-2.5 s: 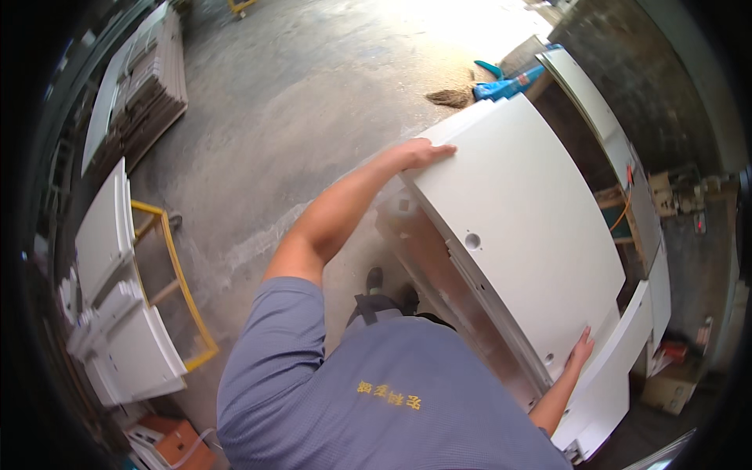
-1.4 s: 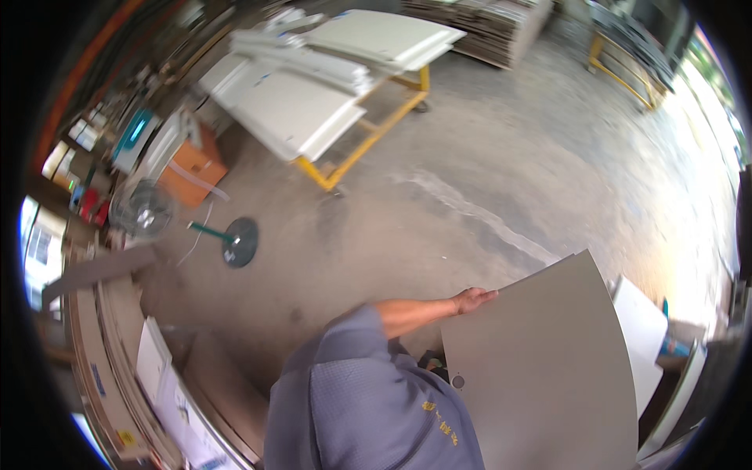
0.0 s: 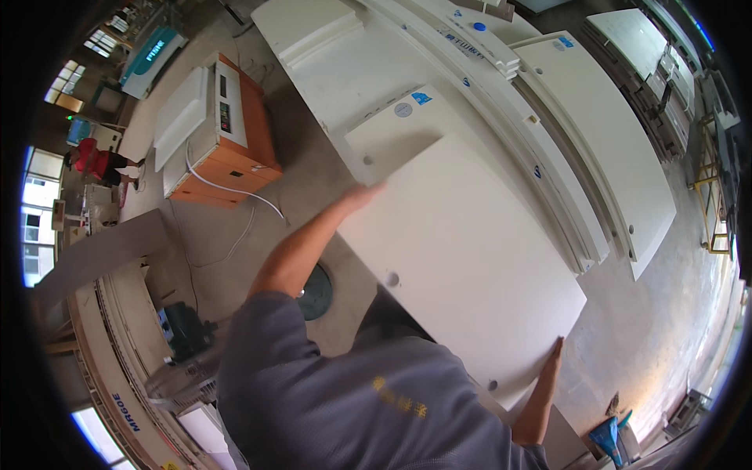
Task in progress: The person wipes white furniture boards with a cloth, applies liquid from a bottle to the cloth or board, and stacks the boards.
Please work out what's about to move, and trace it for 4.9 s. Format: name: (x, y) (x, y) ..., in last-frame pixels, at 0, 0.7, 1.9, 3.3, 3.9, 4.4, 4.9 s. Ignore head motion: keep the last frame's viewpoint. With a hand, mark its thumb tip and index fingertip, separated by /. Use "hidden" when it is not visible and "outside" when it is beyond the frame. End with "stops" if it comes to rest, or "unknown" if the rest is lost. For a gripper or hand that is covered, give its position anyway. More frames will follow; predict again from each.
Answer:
wide white board with hinge holes: (464, 258) (450, 188) (453, 205) (464, 203) (471, 212) (479, 222) (470, 212)
left hand: (385, 184)/(373, 198) (373, 148)/(357, 135) (358, 170)/(355, 170) (360, 175)/(345, 168) (352, 162)/(346, 156) (366, 184)/(358, 161) (408, 249)/(429, 230)
right hand: (561, 341)/(556, 336) (521, 297)/(520, 313) (526, 308)/(521, 324) (517, 314)/(527, 320) (507, 309)/(519, 317) (495, 324)/(504, 327) (383, 364)/(378, 368)

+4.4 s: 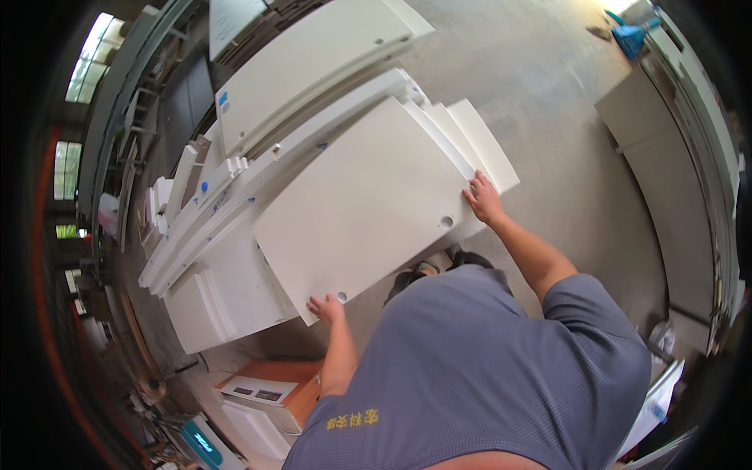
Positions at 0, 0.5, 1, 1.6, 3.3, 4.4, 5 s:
wide white board with hinge holes: (358, 206) (352, 212) (377, 193) hidden hidden hidden hidden
narrow white board with blue-printed back: hidden hidden (643, 399) (643, 399) (645, 385) (701, 340) (734, 255)
left hand: (327, 293)/(308, 295) (383, 267)/(367, 249) (394, 264)/(385, 240) (546, 259)/(557, 240) (674, 307)/(671, 301) (698, 362)/(697, 357) unknown
right hand: (464, 193)/(471, 181) (512, 298)/(516, 302) (509, 320)/(508, 326) (575, 324)/(574, 322) (639, 394)/(643, 402) (693, 383)/(690, 383) unknown

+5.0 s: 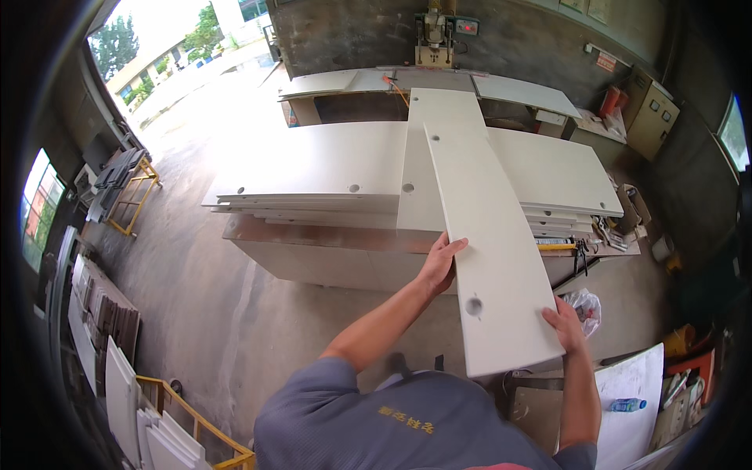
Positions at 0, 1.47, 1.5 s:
narrow white board with blue-printed back: (490, 235) (456, 171) (458, 172)
left hand: (467, 241)/(468, 230) (423, 213)/(422, 219) (424, 211)/(424, 218)
right hand: (543, 310)/(537, 297) (463, 237)/(470, 238) (463, 242)/(461, 245)

